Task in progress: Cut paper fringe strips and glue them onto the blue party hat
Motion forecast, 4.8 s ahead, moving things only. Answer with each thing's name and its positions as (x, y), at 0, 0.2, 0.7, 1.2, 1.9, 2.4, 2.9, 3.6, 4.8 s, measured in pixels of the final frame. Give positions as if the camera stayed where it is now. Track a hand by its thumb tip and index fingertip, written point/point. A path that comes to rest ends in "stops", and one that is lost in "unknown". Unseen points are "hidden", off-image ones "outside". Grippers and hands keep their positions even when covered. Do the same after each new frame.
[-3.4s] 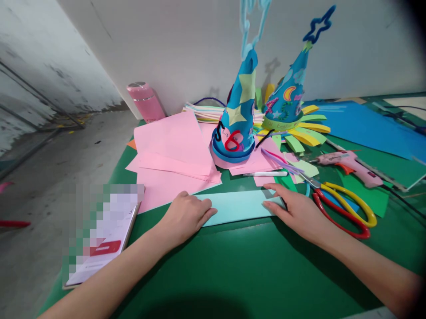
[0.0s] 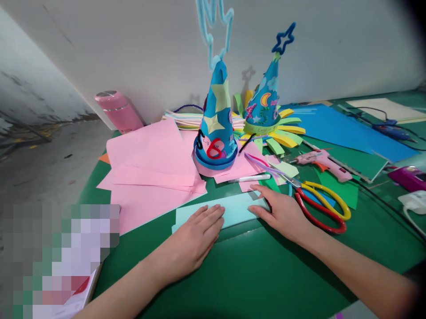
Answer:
light blue paper sheet: (222, 214) (222, 214) (222, 213) (222, 213) (222, 217) (224, 219) (223, 220) (218, 222) (217, 221)
left hand: (212, 236)/(228, 222) (206, 235)/(230, 224) (211, 237)/(233, 227) (222, 252)/(233, 228) (224, 257)/(231, 231) (190, 271)/(202, 242) (168, 281)/(179, 252) (235, 277)/(229, 226) (233, 271)/(229, 226)
right hand: (255, 205)/(252, 187) (254, 205)/(252, 187) (256, 206)/(255, 184) (275, 199)/(269, 186) (241, 253)/(231, 229) (240, 253)/(230, 231) (240, 254)/(230, 232) (234, 265)/(224, 229) (269, 232)/(263, 205)

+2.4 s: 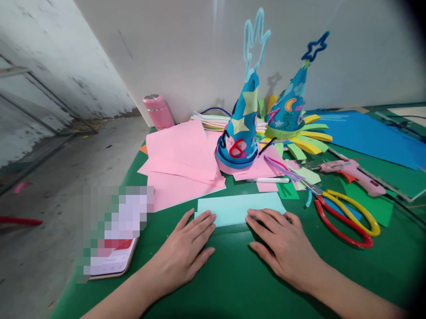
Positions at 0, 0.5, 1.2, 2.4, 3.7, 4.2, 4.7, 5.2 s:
light blue paper sheet: (241, 211) (240, 212) (235, 212) (234, 212) (237, 223) (237, 222) (237, 223) (240, 230)
left hand: (209, 249)/(219, 228) (190, 253)/(200, 232) (247, 262)/(244, 218) (246, 256)/(245, 217) (225, 214)/(213, 218) (224, 217)/(217, 217) (221, 221)/(213, 223) (202, 235)/(213, 227)
right hand: (254, 242)/(246, 222) (254, 244)/(246, 223) (249, 250)/(240, 219) (283, 230)/(279, 204) (260, 208)/(259, 209) (251, 214)/(245, 205) (258, 215)/(250, 210) (280, 229)/(261, 216)

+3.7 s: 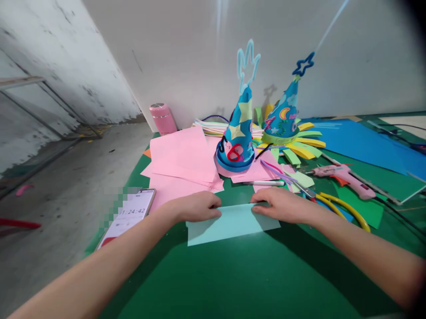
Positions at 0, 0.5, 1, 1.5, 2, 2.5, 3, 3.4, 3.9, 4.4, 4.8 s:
light blue paper sheet: (233, 222) (233, 222) (233, 223) (236, 229) (236, 230) (234, 231) (234, 230) (235, 229) (229, 232) (230, 234) (215, 221)
left hand: (221, 213)/(211, 217) (221, 217)/(215, 216) (218, 220)/(211, 222) (200, 233)/(211, 226) (191, 238)/(210, 226) (188, 240)/(209, 227) (203, 244)/(211, 227) (202, 245)/(211, 230) (203, 238)/(209, 221) (201, 241)/(205, 245) (192, 229)/(189, 207)
right hand: (255, 208)/(254, 210) (247, 214)/(241, 206) (253, 215)/(246, 210) (274, 229)/(257, 217) (273, 237)/(259, 215) (273, 236)/(259, 216) (274, 235)/(259, 215) (258, 228)/(250, 206) (248, 238)/(242, 225) (252, 243)/(244, 221) (255, 218)/(242, 212)

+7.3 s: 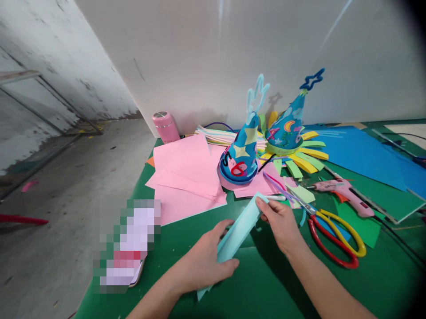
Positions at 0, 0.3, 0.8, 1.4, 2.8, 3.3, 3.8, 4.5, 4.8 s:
left hand: (236, 258)/(234, 226) (218, 243)/(232, 233) (221, 238)/(227, 244) (215, 239)/(218, 246) (203, 247)/(203, 254) (202, 253)/(208, 256) (207, 248)/(218, 238) (212, 237)/(212, 242) (215, 237)/(217, 231)
right hand: (258, 201)/(259, 212) (262, 209)/(263, 219) (263, 235)/(258, 216) (268, 235)/(261, 235) (277, 235)/(264, 230) (277, 236)/(263, 230) (272, 240)/(259, 225) (250, 231)/(247, 231) (248, 230)/(248, 227)

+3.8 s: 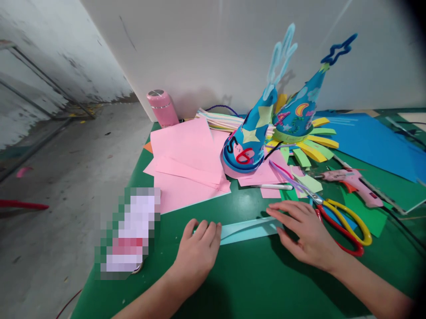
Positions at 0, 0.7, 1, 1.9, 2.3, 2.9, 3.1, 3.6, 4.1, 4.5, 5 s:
light blue paper sheet: (242, 231) (237, 231) (238, 228) (237, 230) (235, 232) (233, 226) (234, 224) (235, 226) (244, 243) (244, 245) (243, 248)
left hand: (210, 237)/(221, 227) (216, 226)/(215, 230) (218, 226)/(220, 220) (209, 239)/(215, 236) (203, 245)/(213, 235) (203, 226)/(204, 231) (204, 224)/(203, 230) (203, 226)/(206, 228) (199, 252)/(212, 246) (196, 254)/(210, 247) (199, 261)/(217, 248)
right hand: (278, 229)/(265, 214) (255, 220)/(251, 220) (252, 219)/(252, 216) (267, 225)/(255, 222) (269, 225)/(255, 222) (265, 215)/(258, 211) (263, 213)/(259, 210) (265, 214)/(262, 214) (283, 232)/(275, 233) (284, 233)/(276, 233) (287, 233)/(273, 233)

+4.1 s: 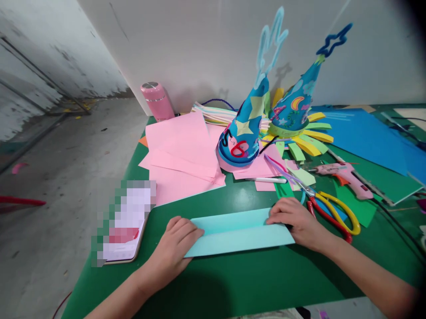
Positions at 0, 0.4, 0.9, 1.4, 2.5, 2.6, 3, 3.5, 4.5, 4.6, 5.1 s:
light blue paper sheet: (236, 233) (237, 235) (235, 238) (232, 219) (235, 216) (234, 216) stops
left hand: (192, 241)/(205, 236) (189, 243)/(204, 238) (192, 250)/(210, 238) (201, 228)/(199, 235) (204, 226)/(197, 230) (204, 226)/(197, 231) (202, 226)/(195, 229) (201, 226)/(195, 227) (205, 239)/(227, 230) stops
right hand: (276, 223)/(268, 224) (277, 224)/(269, 224) (279, 224)/(265, 224) (268, 218)/(266, 220) (265, 218)/(286, 225) (265, 218)/(287, 225) (265, 218)/(286, 223) (265, 218)/(287, 223) (264, 216)/(285, 221) stops

